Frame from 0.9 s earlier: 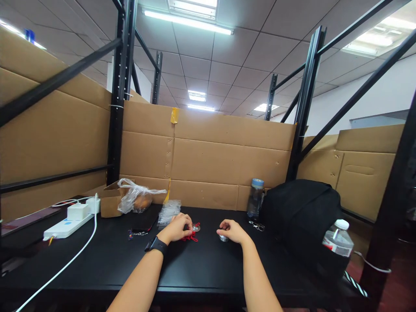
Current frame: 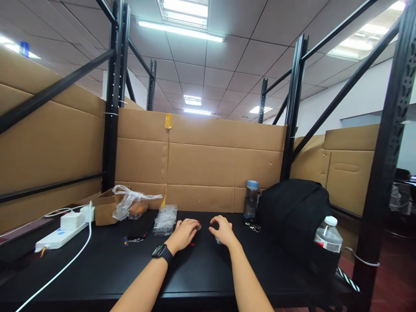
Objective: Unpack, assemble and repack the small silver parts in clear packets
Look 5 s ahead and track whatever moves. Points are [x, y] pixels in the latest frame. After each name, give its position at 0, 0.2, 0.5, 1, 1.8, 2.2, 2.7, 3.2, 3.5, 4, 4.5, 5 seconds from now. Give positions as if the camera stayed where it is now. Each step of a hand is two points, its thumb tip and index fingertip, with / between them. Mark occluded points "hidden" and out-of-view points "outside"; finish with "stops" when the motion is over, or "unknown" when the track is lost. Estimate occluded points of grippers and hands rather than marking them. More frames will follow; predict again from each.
round silver disc: [198, 227] [199, 226] [202, 224] [202, 223] [219, 236] [219, 237] [218, 237] [218, 237] [217, 238] [218, 238] [217, 233] [217, 229]
left hand: [195, 232]/[201, 228] [201, 234]/[207, 221] [201, 226]/[206, 226] [201, 224]/[199, 221] [182, 235]/[186, 236] [185, 229]/[189, 228] [188, 233]/[190, 234] [188, 242]/[191, 235] [188, 244]/[192, 235] [188, 247]/[194, 232] [193, 245]/[198, 226] [196, 240]/[197, 232]
right hand: [211, 231]/[210, 225] [204, 231]/[204, 224] [204, 228]/[202, 225] [203, 229]/[205, 222] [221, 243]/[216, 234] [218, 246]/[215, 233] [217, 244]/[214, 234] [216, 247]/[213, 233] [216, 248]/[212, 233] [220, 245]/[212, 233] [218, 240]/[215, 228] [218, 236]/[215, 224]

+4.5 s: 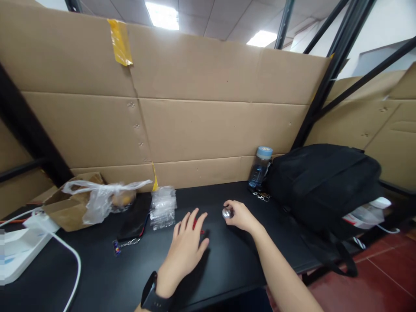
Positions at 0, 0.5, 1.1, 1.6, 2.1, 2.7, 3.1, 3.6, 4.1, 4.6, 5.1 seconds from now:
round silver disc: [227, 212] [226, 206] [227, 209] [228, 208] [228, 208] [228, 208] [228, 208] [227, 209] [226, 206] [221, 200] [212, 209]
small red peg: hidden hidden hidden hidden hidden hidden hidden hidden [199, 217] [202, 214] [207, 209]
left hand: [205, 239]/[207, 215] [207, 229]/[205, 217] [206, 220]/[203, 202] [203, 228]/[190, 208] [197, 226]/[189, 206] [197, 227]/[192, 208] [202, 227]/[200, 224] [207, 227]/[206, 228] [206, 218]/[205, 219] [204, 213]/[206, 212] [207, 211]/[209, 210]
right hand: [229, 220]/[224, 208] [229, 214]/[223, 202] [230, 219]/[227, 202] [229, 220]/[235, 203] [230, 219]/[235, 204] [232, 218]/[234, 202] [230, 217]/[228, 206] [230, 215]/[228, 205] [228, 214]/[227, 204] [223, 209]/[222, 197] [212, 221]/[210, 205]

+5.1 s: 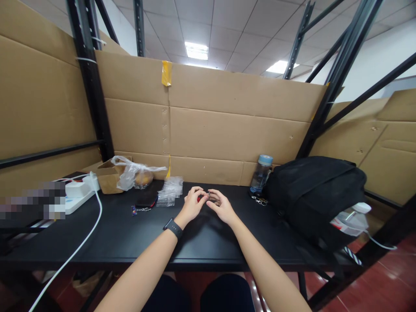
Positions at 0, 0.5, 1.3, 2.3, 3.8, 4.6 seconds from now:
small red peg: [205, 195] [206, 196] [207, 197] [214, 200] hidden hidden
small red peg: hidden hidden hidden [195, 202] [205, 197] [206, 197]
left hand: [205, 197]/[207, 197] [205, 198]/[207, 198] [206, 197]/[206, 198] [193, 206]/[198, 203] [203, 199]/[205, 200] [205, 199]/[206, 199]
right hand: [208, 203]/[208, 192] [207, 204]/[207, 193] [210, 199]/[210, 201] [217, 198]/[217, 201] [208, 202]/[210, 193] [206, 205]/[209, 197]

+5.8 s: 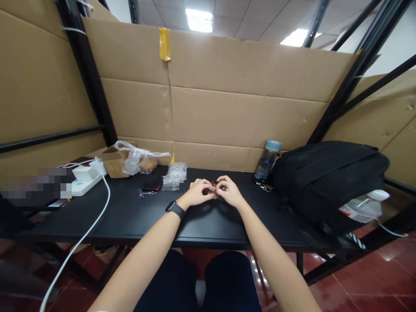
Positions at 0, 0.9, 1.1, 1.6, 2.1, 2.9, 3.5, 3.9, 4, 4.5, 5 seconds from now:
round silver disc: [214, 192] [214, 198] [215, 199] [215, 199] [217, 200] [219, 172] [216, 177] [216, 177] [217, 178] [221, 176] [226, 181]
round silver disc: hidden [212, 187] [212, 187] [212, 187] [215, 186] [212, 173] [213, 177] [214, 177] [215, 177] [220, 176] [225, 181]
small clear plastic packet: hidden [175, 179] [175, 181] [201, 194] [204, 199] [204, 199] [204, 199] [204, 199] [204, 199] [211, 190] [216, 191]
small red peg: [214, 188] [217, 195] [218, 197] [217, 196] hidden hidden hidden hidden [212, 177] [217, 175] [230, 183]
left hand: [215, 194]/[215, 192] [173, 181]/[174, 179] [177, 175]/[177, 176] [201, 187]/[205, 181] [214, 182]/[212, 185] [209, 173]/[209, 174] [211, 178]/[212, 178] [212, 180]/[212, 178] [209, 187]/[210, 178] [206, 185]/[208, 180] [211, 201]/[217, 202]
right hand: [217, 191]/[217, 192] [220, 196]/[216, 190] [222, 193]/[219, 189] [218, 198]/[215, 197] [220, 197]/[219, 198] [222, 171]/[222, 174] [218, 176]/[217, 171] [215, 181]/[215, 173] [217, 180]/[217, 172] [221, 178]/[220, 171] [225, 187]/[222, 179]

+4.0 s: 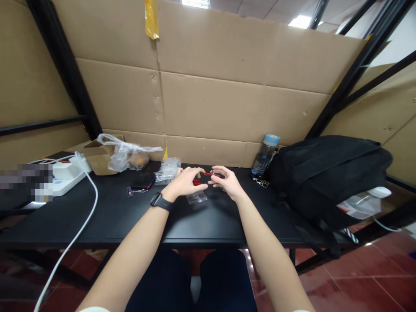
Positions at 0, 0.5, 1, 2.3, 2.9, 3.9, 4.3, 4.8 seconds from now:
round silver disc: [213, 174] [218, 173] [223, 178] [213, 194] hidden hidden [212, 181] [212, 188]
round silver disc: [211, 173] [216, 173] [221, 178] [211, 194] hidden hidden [211, 181] [211, 188]
small clear plastic packet: [197, 198] [207, 188] [212, 188] [209, 188] [209, 190] [211, 185] [212, 181] [212, 188]
small red peg: [208, 173] [213, 172] [227, 179] [215, 192] hidden hidden hidden hidden
left hand: [204, 184]/[205, 175] [201, 182]/[204, 177] [207, 199]/[213, 200] [200, 201]/[215, 204] [199, 203]/[210, 205] [203, 184]/[203, 184] [203, 185]/[203, 177] [204, 188]/[208, 188]
right hand: [212, 177]/[213, 168] [217, 175]/[217, 167] [221, 184]/[218, 176] [217, 197]/[218, 192] [211, 189]/[211, 181] [217, 187]/[216, 188] stops

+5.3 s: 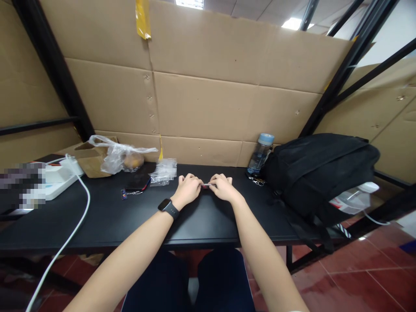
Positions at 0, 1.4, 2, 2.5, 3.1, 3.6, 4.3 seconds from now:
round silver disc: hidden [207, 179] [205, 177] [206, 169] [182, 165] stops
round silver disc: hidden [207, 179] [205, 177] [206, 169] [181, 165] stops
small clear plastic packet: [205, 185] [207, 179] [205, 177] [205, 169] [181, 165] stops
small red peg: hidden [207, 179] [205, 176] [208, 169] [184, 164] stops
left hand: [200, 187]/[204, 188] [201, 179]/[201, 181] [200, 177]/[200, 178] [195, 187]/[196, 182] [178, 186]/[184, 183] [194, 190]/[194, 188] [196, 183]/[195, 185]
right hand: [211, 186]/[208, 188] [214, 179]/[212, 173] [209, 179]/[209, 180] [208, 169]/[210, 170] [186, 164]/[190, 163] [211, 177]/[210, 171] [221, 192]/[219, 181]

